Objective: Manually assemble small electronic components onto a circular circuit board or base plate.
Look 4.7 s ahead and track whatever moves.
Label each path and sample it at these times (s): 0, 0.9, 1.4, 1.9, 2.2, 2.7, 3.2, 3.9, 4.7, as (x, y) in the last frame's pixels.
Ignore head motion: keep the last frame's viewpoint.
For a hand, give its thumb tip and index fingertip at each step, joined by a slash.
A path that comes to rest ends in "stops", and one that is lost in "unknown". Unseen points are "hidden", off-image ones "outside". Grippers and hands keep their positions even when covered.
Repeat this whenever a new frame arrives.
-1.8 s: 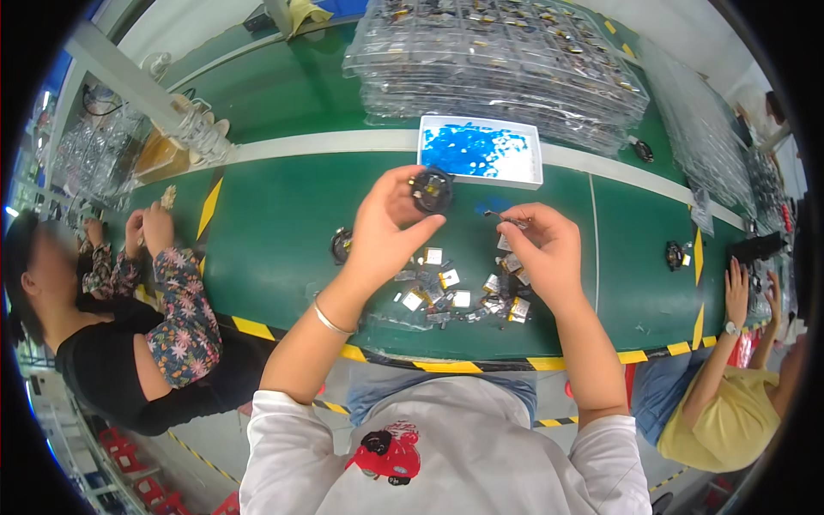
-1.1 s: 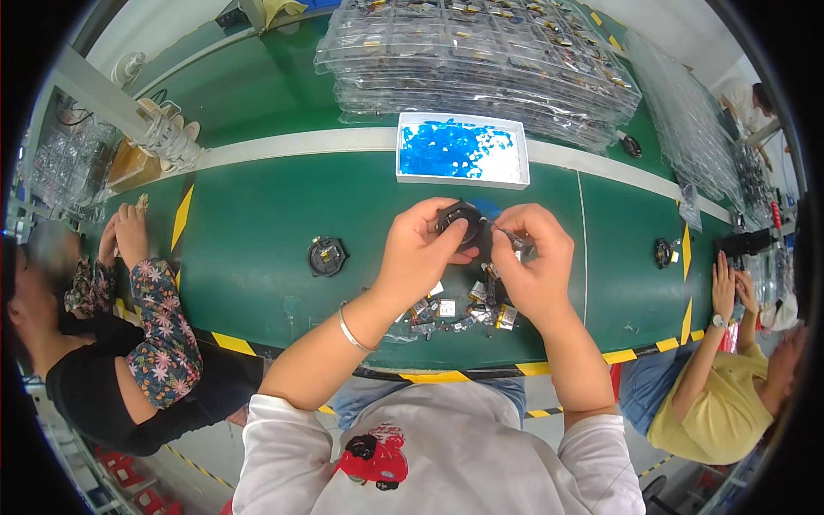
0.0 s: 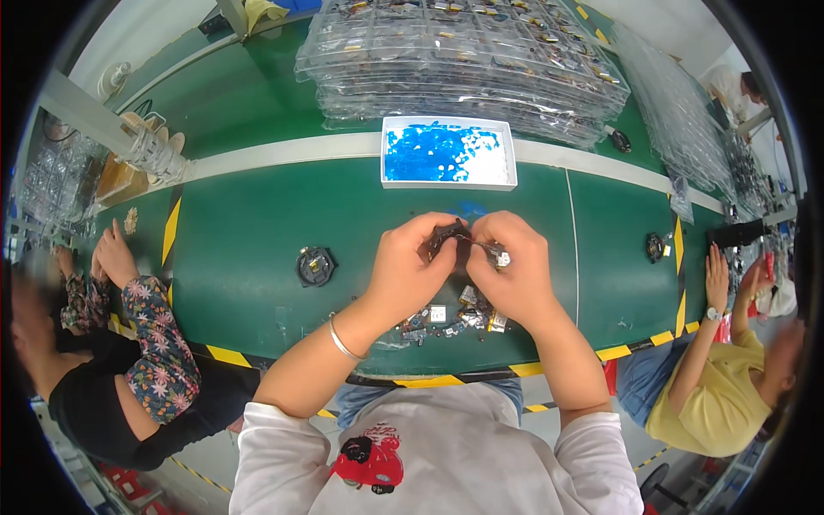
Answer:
round black watch case: (448, 238) (454, 248) (443, 242) (451, 253) (448, 256) (461, 274) (454, 262) (443, 262) (429, 255)
small circuit board with battery: (496, 254) (494, 254) (482, 248) (485, 239) (483, 243) (464, 241) (447, 219) (443, 223) (425, 213)
left hand: (450, 244)/(458, 224) (457, 248)/(465, 233) (450, 232)/(456, 232) (450, 240)/(463, 235) (449, 240)/(461, 238) (466, 263)/(467, 261) (456, 234)/(465, 231) (460, 233)/(465, 236) (444, 223)/(443, 227)
right hand: (479, 250)/(483, 245) (481, 251)/(487, 246) (468, 251)/(473, 246) (474, 250)/(472, 244) (472, 255)/(470, 243) (481, 243)/(484, 226) (476, 247)/(479, 235) (479, 255)/(478, 245) (496, 227)/(495, 214)

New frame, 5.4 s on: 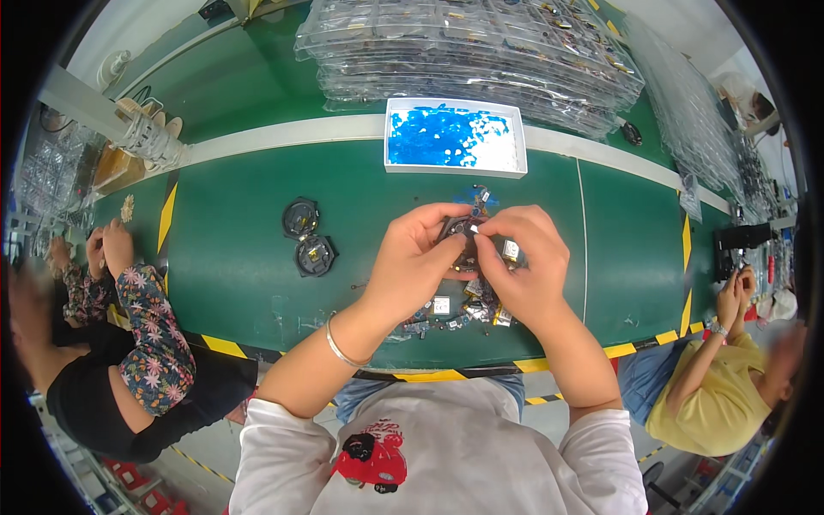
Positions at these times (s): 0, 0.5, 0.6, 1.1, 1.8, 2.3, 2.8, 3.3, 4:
round black watch case: (461, 242) (459, 239) (456, 234) (445, 246) (663, 262) stops
small circuit board with battery: (480, 201) (483, 203) (480, 205) (464, 209) (590, 225) (670, 241) stops
small circuit board with battery: hidden hidden hidden hidden (399, 283) (436, 262) (441, 240) (474, 239) (461, 242)
left hand: (463, 237)/(473, 210) (464, 239)/(476, 210) (460, 234)/(471, 209) (451, 227)/(461, 217) (379, 264)/(373, 253) (442, 237)/(437, 233) (436, 204)/(440, 188) (466, 239)/(467, 220) (461, 246)/(467, 239)
right hand: (488, 239)/(488, 230) (482, 233)/(481, 226) (481, 232)/(478, 226) (506, 223)/(495, 217) (654, 200)/(664, 193) (462, 254)/(458, 219) (460, 249)/(454, 214) (479, 232)/(469, 217) (479, 232)/(469, 218)

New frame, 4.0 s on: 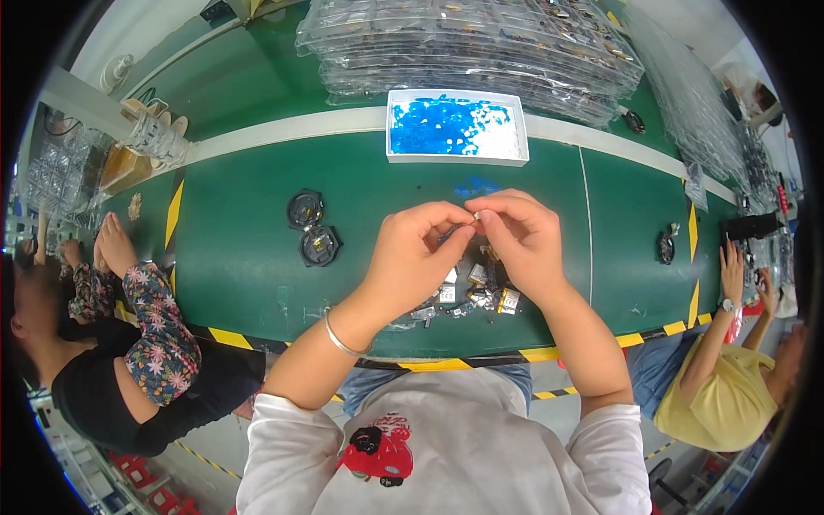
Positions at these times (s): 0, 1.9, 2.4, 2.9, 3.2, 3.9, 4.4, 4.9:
round black watch case: (305, 209) (352, 195) (444, 216) (457, 219) (456, 224) (441, 217) (451, 243) (448, 231)
small circuit board with battery: (463, 229) (497, 204) (505, 221) (508, 232) (509, 233) (478, 208) (482, 213) (450, 191)
left hand: (464, 234)/(470, 226) (354, 201)/(345, 188) (453, 213)/(460, 190) (459, 223)/(468, 194) (465, 224)/(472, 197) (445, 202)/(458, 194) (464, 227)/(475, 220) (455, 203)/(468, 200)
right hand: (482, 218)/(471, 205) (496, 205)/(500, 198) (488, 225)/(491, 214) (487, 222)/(492, 214) (485, 222)/(493, 213) (469, 227)/(469, 202) (500, 216)/(496, 199) (478, 218)/(469, 197)

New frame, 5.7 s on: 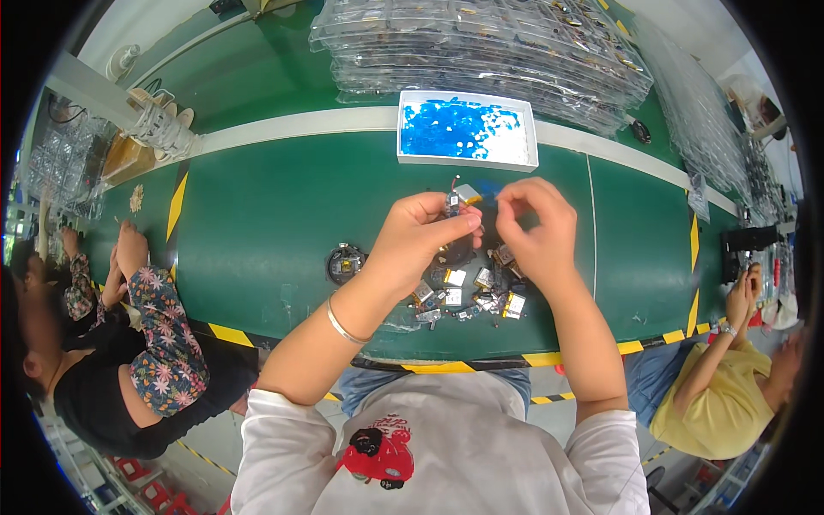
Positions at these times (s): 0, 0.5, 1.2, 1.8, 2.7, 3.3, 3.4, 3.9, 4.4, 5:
round black watch case: (455, 242) (440, 240) (465, 232) (460, 236) (467, 244) (669, 230) (671, 233) (680, 249) stops
small circuit board with battery: (460, 198) (440, 197) (486, 195) (470, 196) (475, 212) (652, 239) (669, 242) stops
small circuit board with battery: hidden hidden hidden hidden hidden (424, 239) (418, 239) (442, 221) (491, 236) (486, 233)
left hand: (471, 216)/(476, 215) (459, 207)/(460, 204) (469, 230)/(480, 207) (459, 217)/(470, 203) (468, 227)/(479, 218) (415, 256)/(414, 235) (413, 253)/(406, 233) (428, 225)/(423, 219) (480, 236)/(489, 232) (478, 240)/(484, 233)
right hand: (500, 211)/(500, 203) (493, 220)/(494, 203) (488, 231)/(489, 223) (500, 225)/(495, 215) (490, 218)/(489, 203) (671, 209)/(671, 216) (677, 209)/(680, 219) (513, 209)/(512, 188) (494, 221)/(488, 209) (493, 223)/(487, 214)

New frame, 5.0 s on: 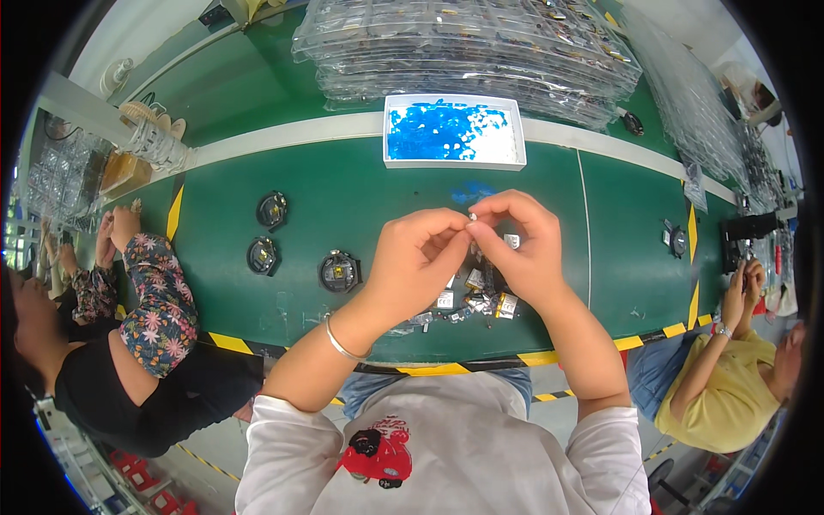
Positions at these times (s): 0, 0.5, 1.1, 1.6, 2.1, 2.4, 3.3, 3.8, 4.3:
round black watch case: (340, 272) (340, 272) (340, 272) (349, 276) (440, 217) (453, 224) (449, 223) stops
small circuit board with battery: (474, 232) (473, 233) (455, 210) (485, 202) (483, 232) (491, 236) (496, 241) (495, 249) (490, 244)
left hand: (466, 238)/(472, 231) (465, 238)/(471, 234) (450, 210)/(463, 204) (354, 265)/(341, 242) (437, 204)/(429, 187) (457, 221)/(460, 183) (453, 224)/(462, 197) (453, 229)/(464, 203) (457, 229)/(464, 204)
right hand: (481, 221)/(475, 212) (484, 224)/(486, 219) (499, 193)/(498, 174) (498, 210)/(498, 200) (487, 229)/(491, 224) (481, 231)/(489, 227) (479, 236)/(485, 228) stops

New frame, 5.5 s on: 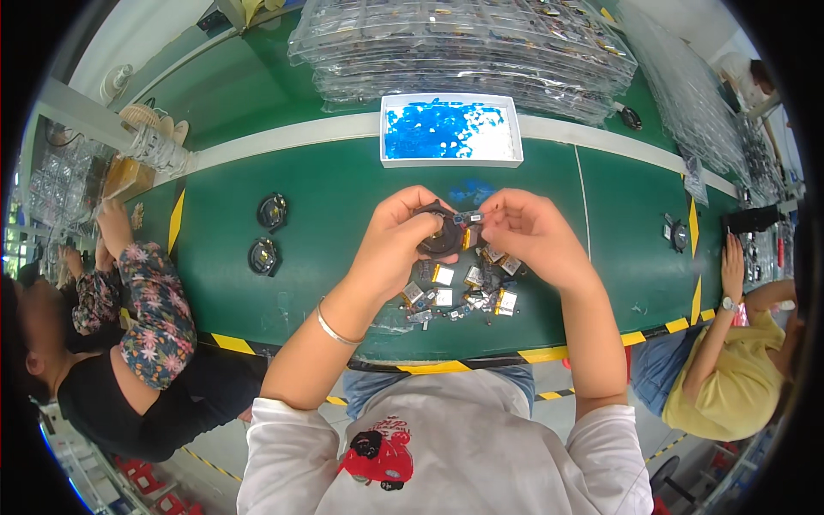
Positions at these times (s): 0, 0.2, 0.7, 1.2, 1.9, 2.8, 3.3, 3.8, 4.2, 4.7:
round black watch case: (438, 232) (439, 243) (423, 251) (413, 240) (436, 243) (436, 247) (453, 236) (456, 232) (453, 238) (464, 254)
small circuit board with battery: (470, 225) (462, 224) (421, 207) (398, 196) (439, 202) (435, 203) (466, 198) (470, 195) (460, 199) (471, 208)
left hand: (439, 217)/(450, 209) (442, 226)/(454, 208) (429, 218)/(436, 229) (411, 205)/(418, 196) (450, 220)/(453, 215) (445, 219)/(454, 212) (456, 234)/(470, 208) (461, 238)/(469, 204) (451, 225)/(463, 211) (467, 239)/(479, 229)
right hand: (484, 238)/(481, 223) (478, 237)/(475, 227) (464, 229)/(471, 225) (440, 238)/(448, 230) (496, 200)/(493, 194) (468, 234)/(469, 221) (478, 233)/(478, 223) (476, 227)/(479, 219) (472, 231)/(478, 213) (476, 219)/(473, 209)

